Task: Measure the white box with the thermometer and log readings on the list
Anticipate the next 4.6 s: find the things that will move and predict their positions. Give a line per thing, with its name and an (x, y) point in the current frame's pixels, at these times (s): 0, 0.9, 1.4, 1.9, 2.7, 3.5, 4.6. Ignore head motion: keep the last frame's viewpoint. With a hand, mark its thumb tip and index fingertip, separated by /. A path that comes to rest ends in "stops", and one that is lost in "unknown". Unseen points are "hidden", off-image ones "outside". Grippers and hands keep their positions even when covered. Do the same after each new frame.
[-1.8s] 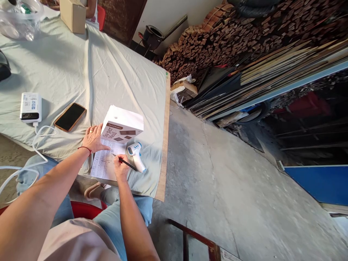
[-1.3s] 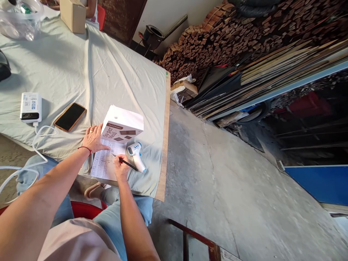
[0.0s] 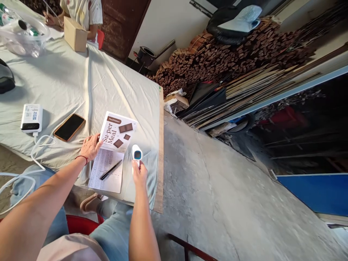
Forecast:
white infrared thermometer: (137, 156) (125, 139) (130, 149) (137, 164) (138, 170) stops
black pen: (111, 170) (111, 170) (111, 170) (111, 170) (126, 174) stops
left hand: (101, 141)/(101, 136) (102, 141)/(101, 135) (108, 150)/(101, 136) (107, 152)/(101, 135) (108, 159)/(102, 133) stops
right hand: (133, 159)/(132, 163) (124, 139)/(119, 144) (130, 152)/(125, 156) (128, 167)/(129, 162) (114, 167)/(113, 167) stops

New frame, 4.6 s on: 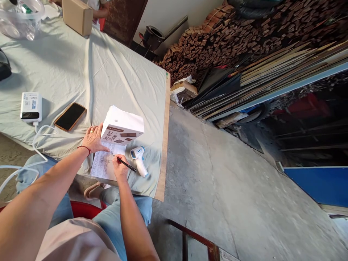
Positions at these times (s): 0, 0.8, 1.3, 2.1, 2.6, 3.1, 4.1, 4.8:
white infrared thermometer: (139, 159) (139, 159) (139, 159) (128, 132) (126, 129) (127, 129) (141, 159) (141, 159)
black pen: (126, 164) (128, 164) (111, 160) (111, 160) (111, 160) (111, 160) (116, 154) (126, 162)
white Super Meal box: (122, 126) (122, 126) (119, 124) (117, 122) (116, 122) (116, 121) (122, 125) (123, 125)
left hand: (110, 149)/(103, 123) (108, 143)/(103, 123) (103, 131)/(102, 125) (102, 131)/(101, 126) (102, 131)/(101, 126) (107, 136)/(101, 125) (110, 147)/(104, 124) (110, 151)/(104, 124)
right hand: (115, 157)/(115, 158) (116, 157)/(116, 158) (125, 161)/(125, 153) (127, 132)/(122, 136) (124, 128)/(119, 132) (125, 128)/(121, 135) (121, 158)/(120, 158) (115, 155)/(115, 157)

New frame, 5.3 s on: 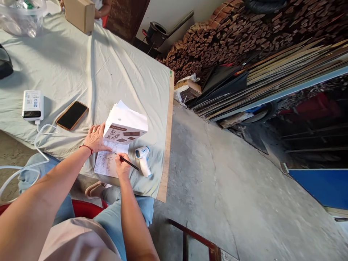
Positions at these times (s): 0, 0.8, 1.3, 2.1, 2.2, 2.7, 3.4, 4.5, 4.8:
white infrared thermometer: (144, 159) (144, 159) (144, 159) (144, 159) (144, 159) (144, 159) (141, 151) (127, 126) (132, 129)
black pen: (128, 162) (128, 162) (128, 162) (129, 163) (129, 163) (124, 167) (117, 163) stops
white Super Meal box: (125, 124) (125, 124) (125, 124) (125, 123) (125, 123) (125, 123) (119, 121) stops
left hand: (112, 149)/(105, 123) (112, 149)/(104, 123) (112, 149)/(105, 123) (112, 149)/(105, 123) (112, 149)/(105, 123) (109, 139)/(105, 123) (103, 130)/(102, 125) (107, 133)/(102, 125) (107, 134)/(102, 125)
right hand: (118, 155)/(117, 156) (118, 155)/(117, 156) (118, 156)/(117, 157) (119, 155)/(119, 156) (119, 155)/(119, 156) (126, 157)/(124, 152) (138, 153)/(138, 154) (123, 126)/(121, 130) (128, 132)/(123, 132)

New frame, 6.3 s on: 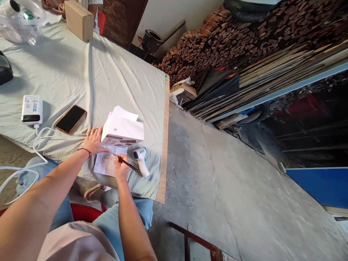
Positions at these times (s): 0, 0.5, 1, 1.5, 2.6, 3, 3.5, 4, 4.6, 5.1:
white infrared thermometer: (141, 160) (141, 160) (141, 160) (141, 160) (141, 160) (141, 160) (140, 156) (132, 134) (126, 127) (125, 126)
black pen: (127, 163) (125, 162) (127, 163) (127, 162) (127, 163) (127, 167) (113, 162) stops
white Super Meal box: (123, 128) (122, 128) (122, 128) (122, 128) (122, 128) (123, 127) (118, 122) stops
left hand: (110, 150)/(103, 126) (110, 150)/(104, 127) (110, 150)/(103, 127) (109, 150)/(103, 126) (108, 147)/(103, 127) (106, 142)/(102, 126) (102, 133)/(101, 126) stops
right hand: (116, 156)/(116, 157) (116, 156)/(116, 158) (118, 157)/(117, 158) (117, 157)/(117, 158) (119, 157)/(118, 158) (123, 158)/(121, 156) (135, 162)/(141, 156) (130, 138)/(126, 141) (123, 127)/(121, 132) (123, 126)/(120, 130)

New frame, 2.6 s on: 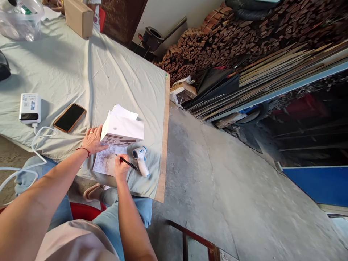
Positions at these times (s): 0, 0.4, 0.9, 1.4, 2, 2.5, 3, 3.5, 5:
white infrared thermometer: (141, 159) (141, 159) (140, 156) (132, 133) (126, 126) (126, 125) (138, 149) (137, 157) (137, 157)
black pen: (127, 162) (127, 166) (112, 162) (112, 162) (112, 162) (112, 162) (112, 162) (113, 160) (126, 162)
white Super Meal box: (122, 128) (123, 126) (118, 121) (116, 120) (116, 122) (115, 121) (117, 123) (121, 127) (123, 127)
left hand: (108, 146)/(103, 126) (106, 141)/(102, 125) (102, 132)/(100, 125) (101, 132)/(99, 124) (101, 132)/(99, 124) (103, 133)/(99, 125) (108, 141)/(100, 125) (108, 143)/(102, 126) (109, 149)/(102, 125)
right hand: (119, 156)/(118, 158) (123, 157)/(121, 155) (135, 161)/(141, 156) (130, 137)/(126, 140) (123, 126)/(121, 131) (123, 125)/(120, 129) (134, 154)/(138, 151) (124, 159)/(123, 154) (116, 156)/(115, 157)

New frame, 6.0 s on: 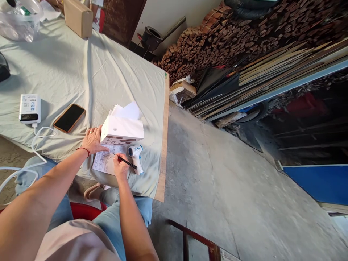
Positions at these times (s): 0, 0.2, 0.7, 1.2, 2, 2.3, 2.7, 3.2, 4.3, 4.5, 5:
white infrared thermometer: (136, 157) (136, 157) (136, 157) (136, 157) (136, 154) (133, 134) (124, 129) (127, 127) (140, 157) stops
black pen: (126, 162) (128, 162) (128, 163) (128, 163) (111, 163) (111, 163) (111, 163) (111, 163) (111, 157) (139, 154) (128, 163)
white Super Meal box: (122, 127) (122, 127) (122, 126) (122, 126) (117, 123) (116, 123) (115, 122) (116, 122) (120, 128) stops
left hand: (109, 149)/(103, 126) (109, 149)/(103, 126) (109, 149)/(103, 125) (108, 146)/(102, 126) (102, 132)/(100, 127) (101, 132)/(99, 127) (102, 132)/(100, 127) (105, 135)/(99, 126) (109, 144)/(102, 126) stops
right hand: (116, 156)/(115, 156) (117, 156)/(116, 156) (117, 156)/(116, 157) (119, 156)/(117, 157) (133, 157)/(136, 159) (133, 139)/(127, 143) (124, 132)/(121, 137) (124, 130)/(123, 131) (122, 159)/(119, 159) (126, 157)/(125, 157) (117, 155)/(116, 155)

